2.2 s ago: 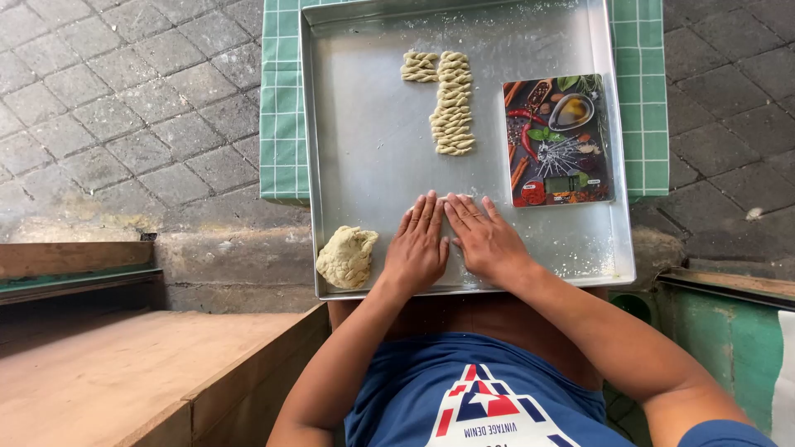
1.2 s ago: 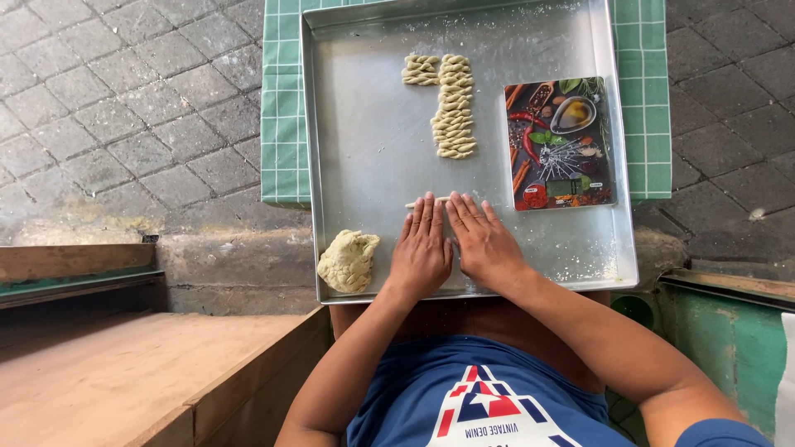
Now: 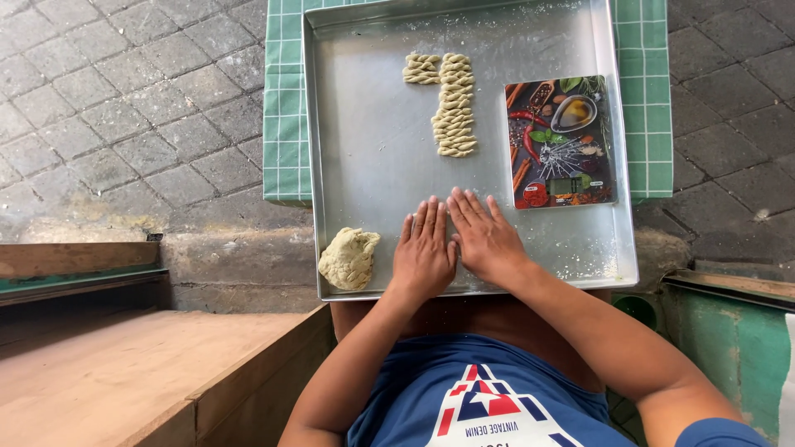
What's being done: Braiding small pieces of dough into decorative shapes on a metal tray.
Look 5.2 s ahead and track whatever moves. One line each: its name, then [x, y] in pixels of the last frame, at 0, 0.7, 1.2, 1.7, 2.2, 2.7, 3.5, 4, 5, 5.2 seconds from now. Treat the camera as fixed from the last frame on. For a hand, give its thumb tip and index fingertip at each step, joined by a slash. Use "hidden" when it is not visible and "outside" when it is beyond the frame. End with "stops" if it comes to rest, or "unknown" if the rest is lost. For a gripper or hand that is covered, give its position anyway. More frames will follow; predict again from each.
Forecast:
thin dough strand: [444, 198] [445, 200] [445, 191] [445, 177] [449, 221] [448, 208] [451, 192] [448, 180] [450, 209] [451, 202]
left hand: [454, 241]/[441, 207] [439, 240]/[434, 200] [443, 236]/[442, 196] [438, 205]/[439, 169] [449, 259]/[443, 220] [437, 234]/[438, 196] [442, 218]/[439, 179] [443, 217]/[444, 180] [448, 243]/[443, 207] [446, 225]/[440, 189]
right hand: [453, 234]/[449, 201] [450, 241]/[452, 203] [447, 236]/[449, 201] [448, 208]/[449, 172] [451, 256]/[454, 219] [450, 233]/[456, 196] [448, 216]/[459, 178] [448, 216]/[453, 182] [457, 251]/[459, 211] [453, 237]/[461, 197]

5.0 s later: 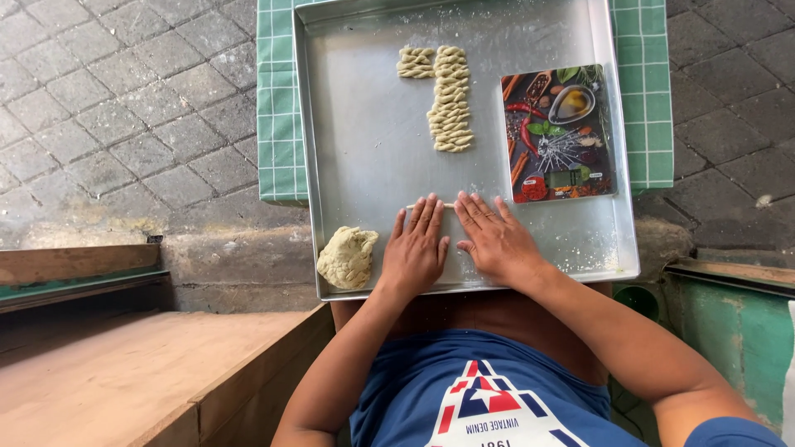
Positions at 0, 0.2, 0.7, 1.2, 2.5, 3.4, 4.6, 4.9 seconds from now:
thin dough strand: [448, 205] [449, 198] [443, 188] [448, 194] [447, 182] [447, 200] [452, 210] [446, 204]
left hand: [446, 240]/[440, 204] [445, 221]/[438, 186] [439, 221]/[434, 185] [447, 226]/[441, 193] [443, 224]/[438, 184] [446, 238]/[438, 200] [451, 247]/[446, 205] [440, 249]/[431, 209]
right hand: [456, 247]/[457, 207] [452, 234]/[459, 192] [446, 227]/[452, 186] [449, 235]/[456, 193] [449, 217]/[444, 182] [453, 232]/[454, 197] [458, 238]/[456, 200] [444, 246]/[440, 212]

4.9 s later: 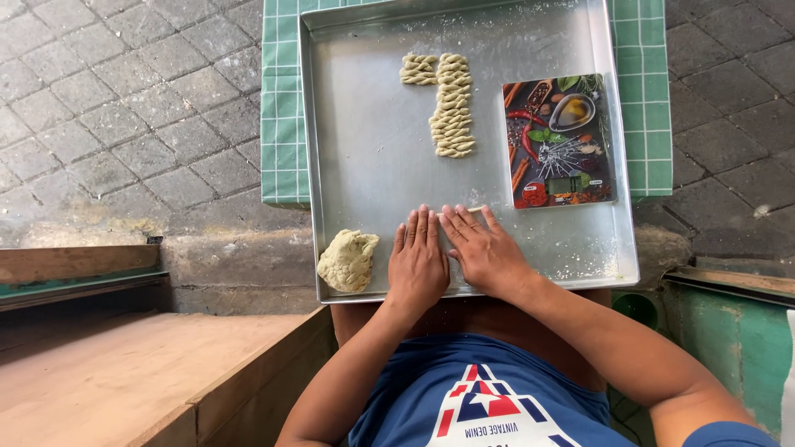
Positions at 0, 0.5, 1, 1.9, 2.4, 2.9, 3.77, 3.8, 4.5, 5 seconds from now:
thin dough strand: [447, 211] [445, 201] [441, 191] [440, 186] [441, 205] [444, 230] [456, 248] [456, 247] [460, 251] [464, 252]
left hand: [441, 256]/[432, 216] [438, 245]/[434, 203] [433, 222]/[428, 183] [413, 203]/[408, 207] [444, 220]/[446, 223] [438, 220]/[439, 226] [452, 253]/[448, 241] [451, 253]/[448, 240] [454, 254]/[450, 245] [456, 253]/[452, 247]
right hand: [445, 252]/[441, 219] [442, 237]/[438, 201] [449, 212]/[449, 178] [466, 194]/[474, 196] [451, 216]/[446, 211] [451, 239]/[446, 233] [468, 252]/[469, 240] [468, 252]/[470, 240] [472, 241]/[473, 243] [476, 236]/[475, 243]

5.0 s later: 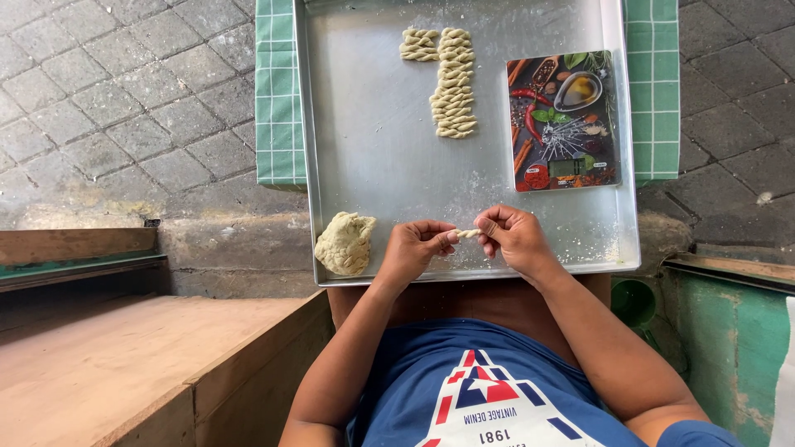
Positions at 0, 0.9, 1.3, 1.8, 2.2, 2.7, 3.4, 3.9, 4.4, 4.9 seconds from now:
thin dough strand: [465, 233] [463, 229] [464, 226] [462, 225] [461, 223] [460, 227] [459, 223] [457, 221] [431, 110] [419, 64]
left hand: [456, 234]/[452, 228] [456, 234]/[453, 224] [453, 229]/[451, 223] [451, 228]/[449, 224] [446, 224]/[445, 217] [446, 228]/[445, 221] [446, 223]/[446, 219] [445, 222]/[444, 219] [419, 113]/[419, 111] [403, 70]/[405, 69]
right hand: [477, 217]/[476, 225] [476, 217]/[477, 217] [472, 227]/[472, 220] [477, 220]/[473, 219] [473, 226]/[471, 218] [475, 223]/[474, 223] [476, 222]/[477, 221] [473, 223]/[475, 218] [442, 110]/[444, 108] [431, 62]/[440, 62]

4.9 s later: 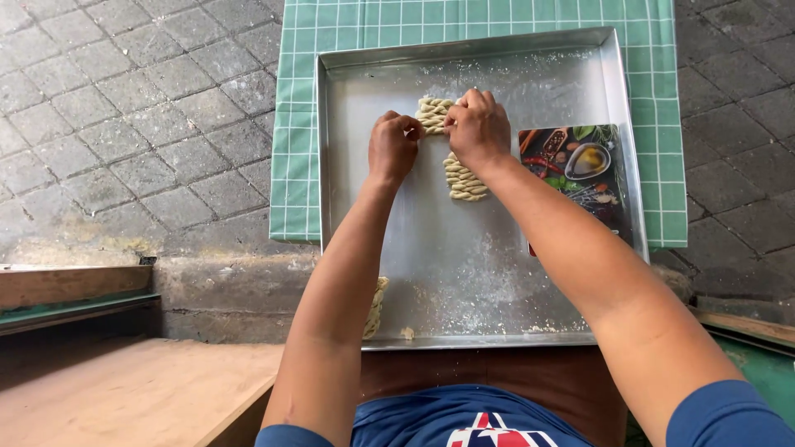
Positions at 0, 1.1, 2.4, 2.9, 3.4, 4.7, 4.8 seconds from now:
large dough lump: [373, 307] [373, 307] [373, 307] [373, 307] [373, 307] [400, 312] [403, 315]
left hand: [417, 134]/[419, 133] [400, 279]/[373, 243] [395, 268]/[381, 257] [395, 268]/[382, 257] [396, 268]/[382, 257] [404, 307]/[401, 297] [411, 302]/[403, 297]
right hand: [444, 127]/[453, 128] [448, 311]/[446, 288] [414, 165]/[446, 128] [399, 172]/[418, 131] [396, 169]/[418, 126] [408, 312]/[414, 289] [413, 311]/[417, 295]

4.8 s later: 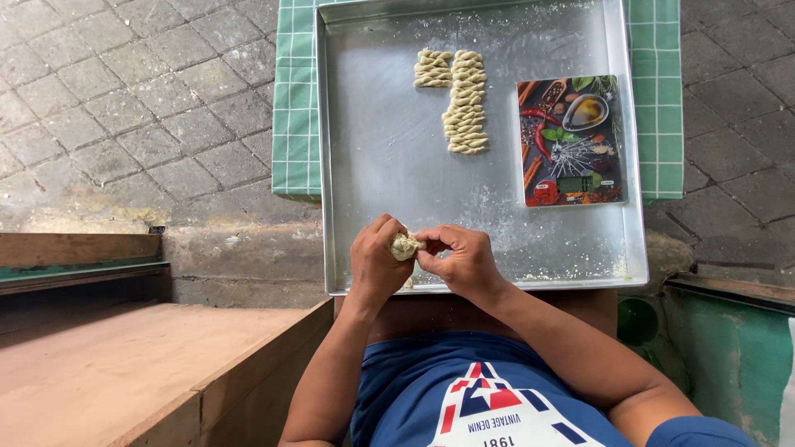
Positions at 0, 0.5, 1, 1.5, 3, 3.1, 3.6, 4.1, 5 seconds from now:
large dough lump: [401, 247] [372, 226] stops
small dough piece: [419, 245] [447, 241] [458, 243] [455, 243] [574, 153] [574, 153] [574, 153] [574, 154] [558, 181]
left hand: [410, 249]/[403, 241] [387, 242]/[372, 206] [462, 248]/[466, 240] [455, 249]/[463, 250] [370, 219]/[369, 211] [370, 219]/[370, 212] [369, 220]/[367, 209] [367, 220]/[366, 212] [409, 284]/[398, 285]
right hand: [412, 254]/[416, 238] [453, 245]/[451, 235] [463, 240]/[462, 231] [462, 240]/[459, 237] [650, 172]/[655, 161] [645, 175]/[648, 164] [640, 169]/[644, 158] [580, 154]/[587, 145] [561, 181]/[569, 171]

